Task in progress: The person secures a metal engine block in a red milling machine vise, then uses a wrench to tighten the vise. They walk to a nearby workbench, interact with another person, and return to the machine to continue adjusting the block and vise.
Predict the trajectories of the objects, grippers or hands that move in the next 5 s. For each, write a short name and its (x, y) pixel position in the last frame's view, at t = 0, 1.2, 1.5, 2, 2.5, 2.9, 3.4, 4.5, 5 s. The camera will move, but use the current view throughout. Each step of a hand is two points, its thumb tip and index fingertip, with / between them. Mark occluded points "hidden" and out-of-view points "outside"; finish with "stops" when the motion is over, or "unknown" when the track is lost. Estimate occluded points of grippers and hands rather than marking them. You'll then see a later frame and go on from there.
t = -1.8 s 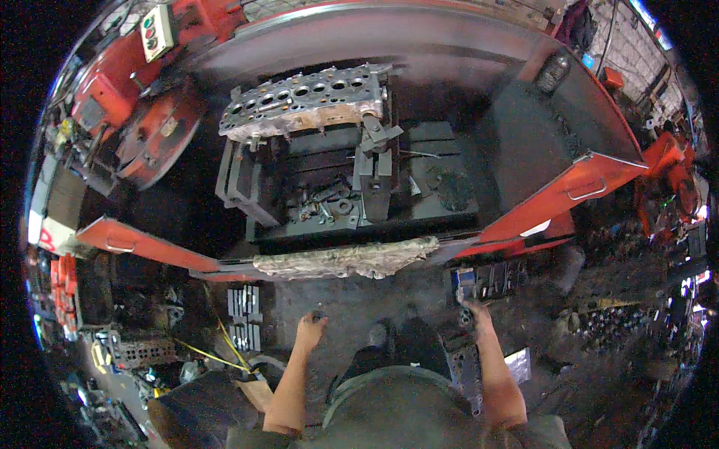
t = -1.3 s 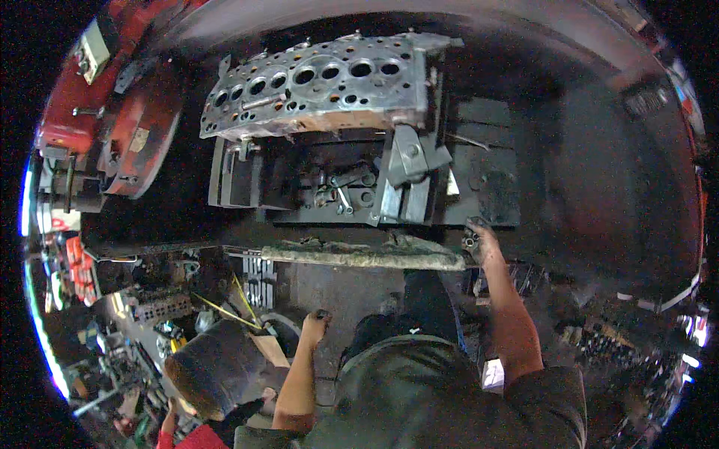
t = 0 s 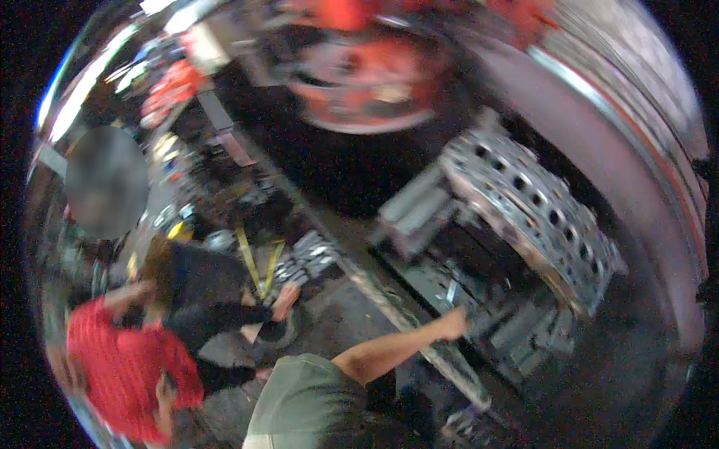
long steel wrench bar: hidden (292, 339) (357, 357) (231, 384) (212, 443) (191, 445) (196, 444) outside hidden
left hand: (470, 322)/(465, 322) (264, 448)/(263, 447) outside outside outside outside (178, 442)/(183, 436) outside unknown
right hand: (466, 412)/(465, 409) (283, 374)/(297, 366) (337, 380)/(343, 372) (226, 398)/(231, 391) (201, 438)/(198, 432) outside outside/(190, 448) outside unknown

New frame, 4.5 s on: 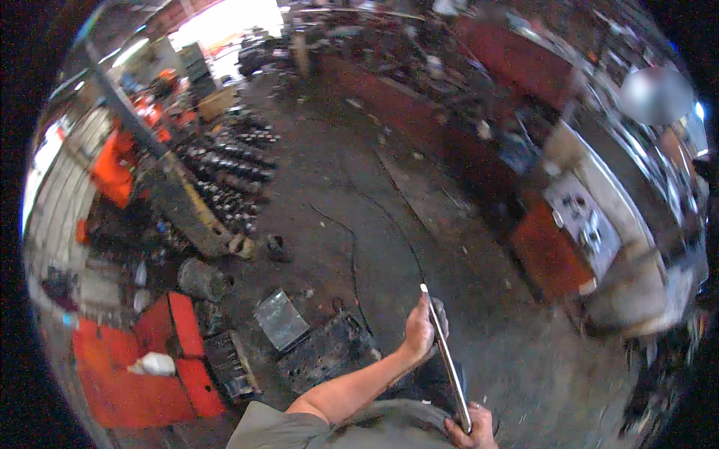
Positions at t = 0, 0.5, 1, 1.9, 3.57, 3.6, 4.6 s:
long steel wrench bar: (447, 359) (409, 146) (357, 67) (290, 40) (254, 49) (254, 49) (224, 62)
handful of dark metal sockets: hidden hidden hidden hidden (255, 45) (255, 46) (236, 58)
left hand: (422, 290)/(438, 309) (371, 125)/(389, 134) (339, 65)/(349, 69) (282, 40)/(288, 42) (253, 52)/(254, 52) (254, 52)/(255, 52) (219, 64)/(221, 64)
right hand: (444, 420)/(458, 424) (433, 172)/(450, 170) (366, 69)/(372, 69) (292, 40)/(295, 39) (254, 45)/(255, 46) (255, 45)/(255, 47) (235, 57)/(237, 58)

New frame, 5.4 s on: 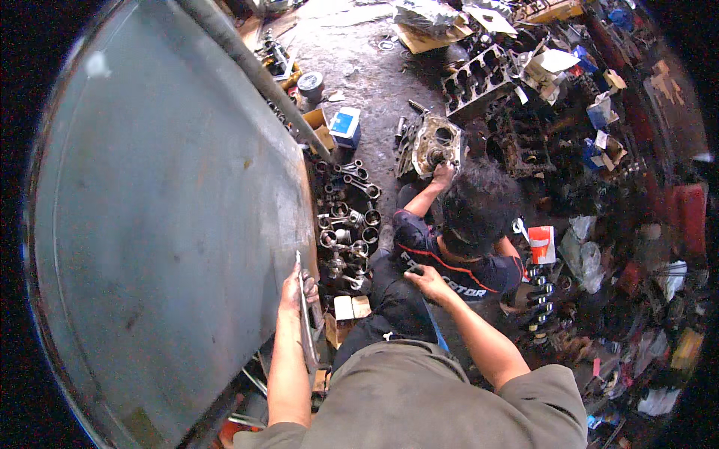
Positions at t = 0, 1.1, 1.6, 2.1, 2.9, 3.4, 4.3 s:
long steel wrench bar: (306, 313) (347, 68) (313, 26) outside outside outside outside
handful of dark metal sockets: (415, 271) (441, 130) (448, 58) outside outside outside outside
left hand: (296, 260)/(304, 276) (350, 49)/(353, 56) (304, 13)/(310, 17) outside outside outside outside
right hand: (406, 274)/(409, 274) (444, 121)/(440, 124) (444, 52)/(444, 57) outside outside outside outside

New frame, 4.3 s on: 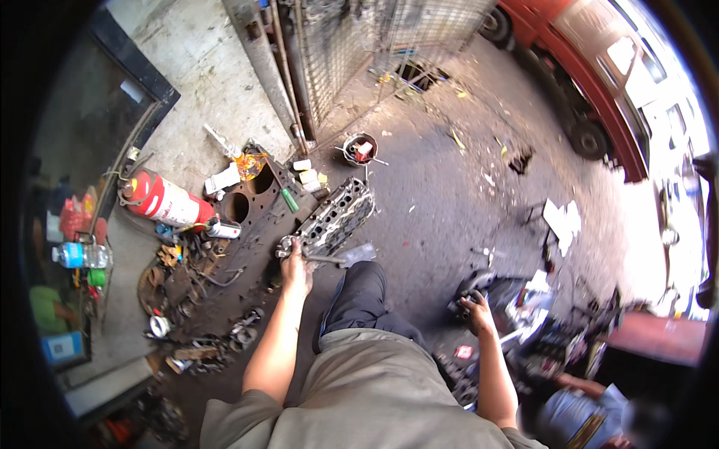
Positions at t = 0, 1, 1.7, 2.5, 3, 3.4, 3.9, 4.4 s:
long steel wrench bar: (315, 258) (354, 155) (355, 159) hidden hidden hidden hidden hidden
handful of dark metal sockets: (464, 305) (364, 141) hidden hidden hidden hidden hidden hidden
left hand: (294, 238)/(306, 239) (346, 167)/(348, 165) (390, 169)/(393, 179) (440, 285)/(437, 294) (436, 340)/(442, 333) (428, 320)/(428, 319) (271, 395)/(269, 393) (300, 426)/(303, 424)
right hand: (461, 299)/(461, 296) (366, 143)/(365, 144) (415, 134)/(415, 135) (341, 192)/(339, 193) (280, 245)/(280, 247) (263, 329)/(261, 328) (218, 305)/(218, 305) (173, 348)/(177, 349)

